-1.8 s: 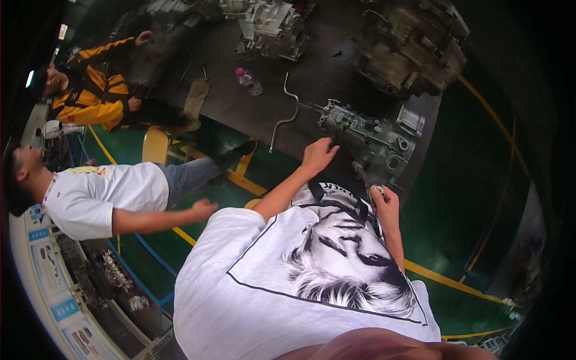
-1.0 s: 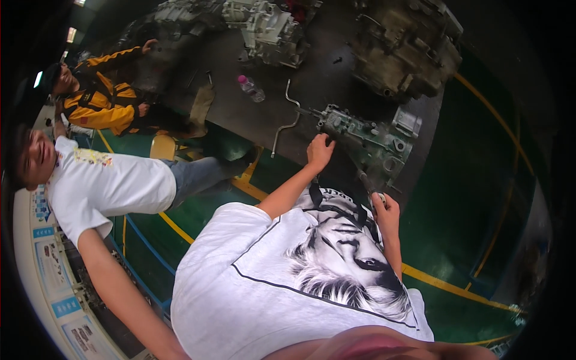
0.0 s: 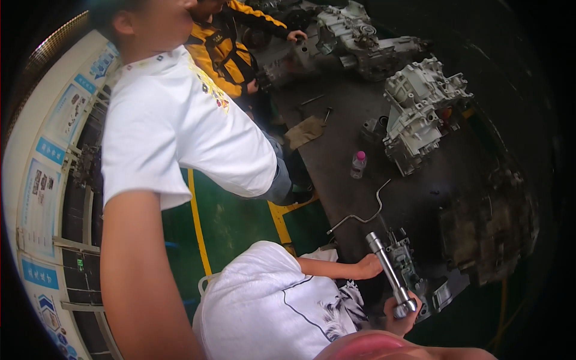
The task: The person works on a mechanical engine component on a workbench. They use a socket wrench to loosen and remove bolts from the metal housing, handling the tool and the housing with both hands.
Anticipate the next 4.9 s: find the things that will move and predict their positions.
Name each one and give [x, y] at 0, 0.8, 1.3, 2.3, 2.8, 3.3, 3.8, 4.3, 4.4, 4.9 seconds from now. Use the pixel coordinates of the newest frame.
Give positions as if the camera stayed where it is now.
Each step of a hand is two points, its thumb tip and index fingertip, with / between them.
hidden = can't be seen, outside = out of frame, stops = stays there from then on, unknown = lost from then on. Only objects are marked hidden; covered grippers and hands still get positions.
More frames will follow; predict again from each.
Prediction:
chrome ratchet socket wrench with black grip and extension: [399, 292] [409, 310] [401, 325] [390, 328] [406, 322] [411, 320] [417, 314] [439, 295] stops
right hand: [404, 310]/[402, 293] [418, 325]/[407, 318] [408, 339]/[401, 332] [389, 336]/[392, 328] [417, 315]/[402, 318] [437, 308]/[417, 309] [441, 295]/[424, 302] [452, 286]/[441, 287] [453, 284]/[441, 285] [452, 280]/[439, 277]

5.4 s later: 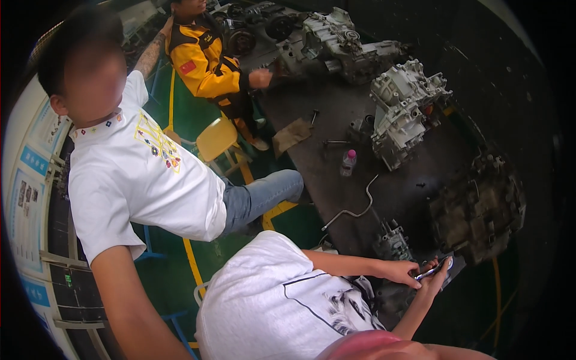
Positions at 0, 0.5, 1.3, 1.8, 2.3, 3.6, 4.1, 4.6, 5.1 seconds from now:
chrome ratchet socket wrench with black grip and extension: [429, 270] [434, 269] [438, 239] [443, 256] [432, 279] [446, 240] [456, 250] [416, 305] [432, 288]
left hand: [417, 284]/[415, 279] [421, 279]/[419, 278] [436, 200]/[429, 191] [478, 235]/[479, 215] [445, 322]/[449, 312] [454, 255]/[444, 247] [446, 269]/[450, 256] [434, 312]/[425, 298] [413, 322]/[411, 310]
right hand: [451, 256]/[438, 257] [454, 262]/[444, 259] [448, 262]/[435, 262] [415, 259]/[421, 261] [428, 257]/[426, 262] [426, 253]/[427, 254] [432, 267]/[432, 267] [436, 262]/[435, 263] [437, 261]/[435, 264]

